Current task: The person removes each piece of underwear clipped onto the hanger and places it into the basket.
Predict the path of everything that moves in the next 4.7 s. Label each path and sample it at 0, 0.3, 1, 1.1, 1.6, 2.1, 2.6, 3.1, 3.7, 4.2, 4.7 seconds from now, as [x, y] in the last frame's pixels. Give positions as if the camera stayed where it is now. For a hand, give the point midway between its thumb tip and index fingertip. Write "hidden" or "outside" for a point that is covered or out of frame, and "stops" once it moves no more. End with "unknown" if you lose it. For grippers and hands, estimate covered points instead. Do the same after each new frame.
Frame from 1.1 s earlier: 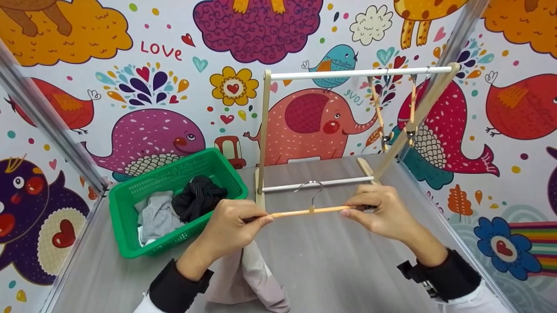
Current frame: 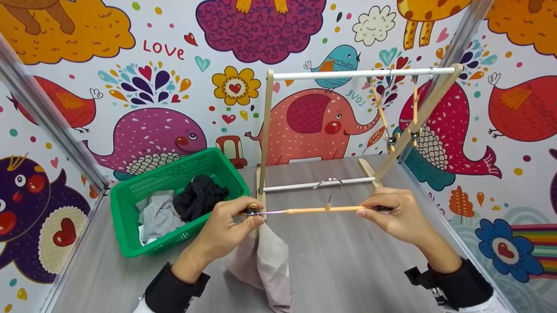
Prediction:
wooden clip hanger: [328, 209] [331, 209] [329, 210] [328, 211] [332, 203] [332, 190] [334, 178] [336, 162] [337, 155] [338, 148] [335, 134]
left hand: [265, 219] [265, 218] [265, 215] [264, 215] [259, 212] [260, 225] [265, 241] [264, 252] [262, 266] [260, 270] [259, 276]
right hand: [358, 216] [360, 217] [362, 219] [361, 220] [365, 215] [367, 207] [368, 200] [366, 190] [366, 181] [365, 172] [361, 158]

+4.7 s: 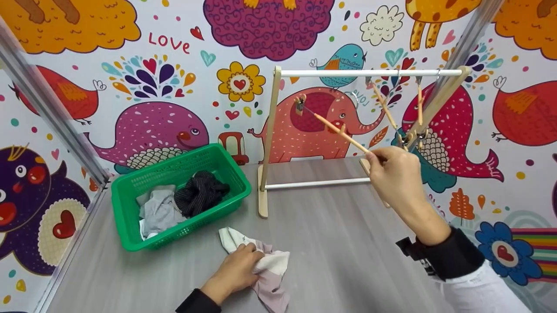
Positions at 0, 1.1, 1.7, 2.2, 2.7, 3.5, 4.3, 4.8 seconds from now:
wooden clip hanger: [341, 133] [342, 103] [333, 109] [334, 107] [336, 108] stops
pink and white underwear: [265, 268] [254, 265] [253, 263] [253, 259] [254, 246] [248, 197] [215, 158] [209, 159]
left hand: [259, 273] [248, 259] [248, 255] [249, 252] [246, 241] [231, 196] [196, 156] [190, 157]
right hand: [367, 157] [363, 128] [353, 131] [350, 132] [351, 139] [345, 155] [346, 180] [351, 191]

